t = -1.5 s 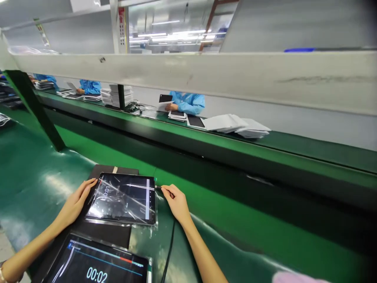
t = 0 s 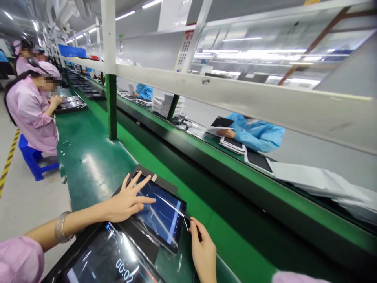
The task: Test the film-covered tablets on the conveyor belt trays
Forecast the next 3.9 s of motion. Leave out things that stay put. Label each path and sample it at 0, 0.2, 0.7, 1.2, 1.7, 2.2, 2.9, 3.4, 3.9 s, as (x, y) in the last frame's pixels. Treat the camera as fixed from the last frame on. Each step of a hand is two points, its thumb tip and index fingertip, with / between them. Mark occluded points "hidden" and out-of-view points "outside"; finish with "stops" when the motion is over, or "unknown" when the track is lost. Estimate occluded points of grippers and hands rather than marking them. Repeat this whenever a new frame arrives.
black plug-in cable: (193, 225) (194, 225) (195, 227) (197, 226) (200, 226) (207, 235) (200, 226) (197, 226) (197, 227)
left hand: (144, 203)/(154, 199) (127, 184)/(135, 180) (133, 195)/(143, 190) (134, 184)/(140, 177) (139, 185)/(145, 181) (140, 187)/(147, 182) (140, 198)/(140, 166) (138, 199)/(139, 166) (143, 197)/(148, 168)
right hand: (192, 221)/(189, 219) (193, 225)/(190, 220) (194, 226)/(190, 220) (195, 223)/(191, 220) (198, 224)/(193, 221) (206, 227)/(197, 224) (198, 223)/(193, 221) (194, 221)/(191, 220) (192, 221)/(187, 215)

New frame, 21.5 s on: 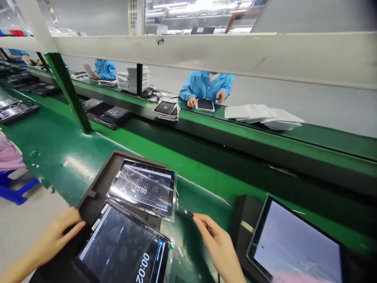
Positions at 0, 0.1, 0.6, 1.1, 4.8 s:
black plug-in cable: (203, 226) (201, 212) (198, 189) (196, 186) (187, 207)
black foam tray: (115, 220) (119, 218) (125, 220) stops
film-covered tablet: (143, 186) (144, 186) (151, 186) (153, 185) (145, 186)
film-covered tablet: (123, 248) (121, 247) (131, 249) stops
left hand: (89, 217)/(93, 216) (103, 209)/(106, 194) (123, 168)/(124, 159) (135, 190)/(131, 163) (107, 250)/(121, 231)
right hand: (195, 218)/(192, 220) (192, 203)/(188, 205) (191, 183)/(185, 185) (190, 180)/(184, 184) unknown

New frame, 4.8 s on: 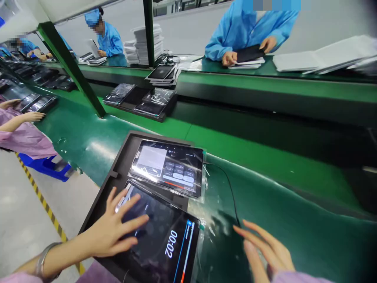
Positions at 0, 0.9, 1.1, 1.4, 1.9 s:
black plug-in cable: (231, 193) (269, 234) (279, 241) (279, 245) (277, 245)
left hand: (133, 232)/(146, 215) (195, 191)/(204, 184) (198, 189)/(206, 184) (199, 188)/(206, 184) (199, 266)/(208, 255)

